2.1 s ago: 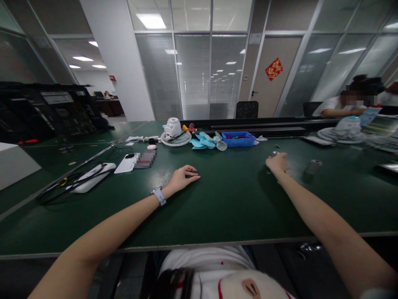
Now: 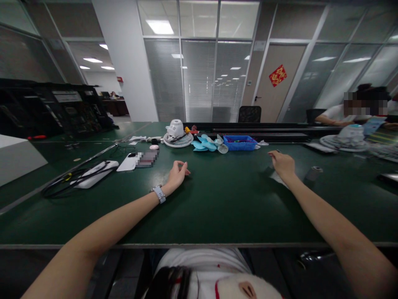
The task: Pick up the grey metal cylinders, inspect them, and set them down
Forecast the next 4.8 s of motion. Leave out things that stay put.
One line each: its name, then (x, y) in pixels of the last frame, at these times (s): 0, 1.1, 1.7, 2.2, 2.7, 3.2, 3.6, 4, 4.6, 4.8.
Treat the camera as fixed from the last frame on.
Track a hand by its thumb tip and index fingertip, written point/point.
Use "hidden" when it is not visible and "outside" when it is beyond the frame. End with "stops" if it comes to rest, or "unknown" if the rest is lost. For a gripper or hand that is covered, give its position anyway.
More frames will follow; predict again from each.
grey metal cylinder: hidden (276, 162) (277, 163) (216, 167) (202, 171) (201, 172) (201, 172) (249, 153) (287, 165) (287, 165)
left hand: (187, 163)/(184, 165) (188, 164)/(185, 166) (187, 163)/(186, 167) (195, 167)/(192, 165) (199, 167)/(202, 165) (199, 163)/(200, 164) (196, 173)/(197, 175) (198, 174)/(197, 175) (198, 174)/(197, 175) (193, 167)/(195, 172)
right hand: (272, 156)/(270, 153) (267, 164)/(278, 160) (270, 162)/(277, 162) (212, 169)/(216, 164) (197, 177)/(200, 171) (197, 178)/(200, 171) (197, 178)/(201, 172) (243, 157)/(248, 154) (280, 163)/(292, 163) (269, 157)/(280, 148)

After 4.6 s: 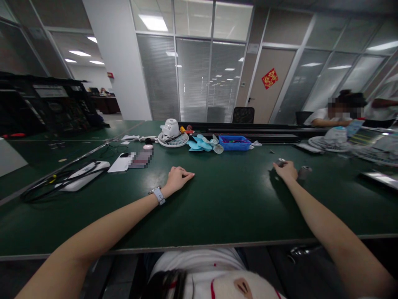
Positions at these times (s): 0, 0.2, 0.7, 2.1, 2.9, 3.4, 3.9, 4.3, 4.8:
grey metal cylinder: (280, 164) (280, 164) (279, 164) (279, 164) (280, 164) (280, 164) (280, 163) (232, 162) (203, 172)
left hand: (194, 174)/(193, 176) (189, 167)/(191, 172) (180, 163)/(184, 165) (182, 164)/(184, 166) (183, 164)/(185, 167) (183, 164)/(186, 168) (183, 164)/(186, 168) (194, 167)/(195, 166) (203, 168)/(204, 167)
right hand: (273, 163)/(284, 162) (263, 158)/(274, 149) (193, 180)/(184, 181) (282, 159)/(274, 157) (273, 163)/(289, 159) (275, 164)/(283, 162) (274, 164)/(283, 162) (229, 164)/(234, 160) (200, 178)/(202, 171)

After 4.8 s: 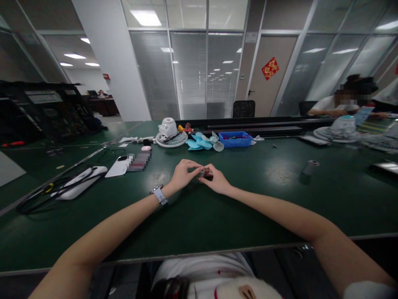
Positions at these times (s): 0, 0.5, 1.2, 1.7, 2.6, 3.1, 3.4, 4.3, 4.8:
grey metal cylinder: (202, 173) (211, 170) (278, 159) stops
left hand: (203, 169)/(203, 168) (194, 179)/(195, 177) (179, 170)/(186, 169) (180, 170)/(184, 169) (182, 172)/(185, 171) stops
right hand: (200, 180)/(202, 172) (208, 173)/(212, 165) (271, 155)/(287, 149) (194, 190)/(189, 179) (282, 151)/(280, 148) (284, 151)/(282, 148) (285, 150)/(283, 147) (273, 159)/(280, 152) (274, 159)/(279, 152)

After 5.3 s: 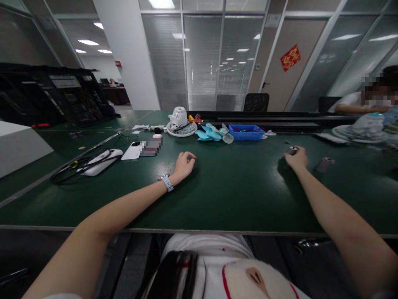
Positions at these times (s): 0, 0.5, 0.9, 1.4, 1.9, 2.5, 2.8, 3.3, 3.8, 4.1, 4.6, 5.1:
grey metal cylinder: (292, 152) (217, 159) (210, 165) (209, 166) (271, 146) (286, 153) stops
tiny dark metal part: hidden hidden hidden hidden hidden (201, 168) (212, 161) (229, 151) (289, 145) (289, 146) hidden hidden
left hand: (192, 160)/(194, 159) (207, 163)/(208, 156) (209, 162)/(211, 160) (202, 161)/(203, 160) unknown
right hand: (284, 153)/(295, 147) (214, 165)/(217, 152) (208, 173)/(209, 153) (208, 175)/(209, 154) (261, 149)/(274, 139) (243, 150)/(246, 140) (199, 182)/(194, 171) (235, 154)/(230, 151) (292, 147)/(295, 145) (293, 145)/(293, 143) (286, 147)/(291, 147) (286, 148)/(291, 144)

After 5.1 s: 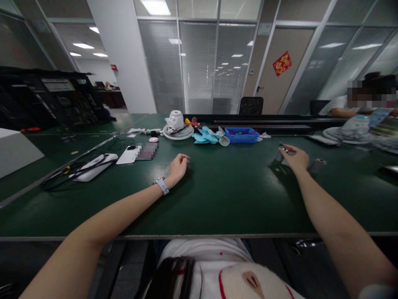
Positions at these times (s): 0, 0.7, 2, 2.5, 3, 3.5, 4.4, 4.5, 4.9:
grey metal cylinder: (280, 154) (282, 155) (210, 166) (207, 165) (213, 163) (284, 155) (282, 154) stops
left hand: (185, 159)/(188, 158) (185, 159)/(189, 158) (206, 169)/(213, 161) (203, 163)/(208, 158) (198, 171)/(201, 168) (196, 167)/(198, 163) (178, 152)/(180, 157) stops
right hand: (281, 150)/(286, 146) (277, 154)/(284, 152) (205, 172)/(206, 165) (204, 172)/(205, 164) (210, 168)/(212, 160) (278, 153)/(288, 151) (276, 157)/(286, 153) (276, 156)/(291, 151) (214, 162)/(209, 156)

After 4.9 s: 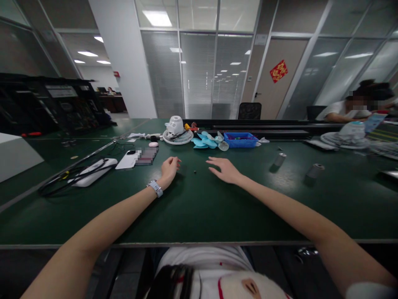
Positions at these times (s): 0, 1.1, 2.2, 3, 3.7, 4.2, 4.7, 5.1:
grey metal cylinder: (280, 159) (280, 159) (283, 158) (246, 162) (208, 167) stops
tiny dark metal part: (195, 172) (280, 151) hidden hidden hidden hidden (199, 165) (197, 170)
left hand: (177, 158)/(180, 163) (178, 159)/(181, 163) (180, 159)/(181, 163) (180, 159)/(182, 163) (190, 160)/(191, 162) (207, 163)/(208, 162) (199, 165)/(199, 164) (195, 170)/(196, 166)
right hand: (213, 166)/(208, 161) (281, 153)/(283, 152) (277, 157)/(284, 154) unknown

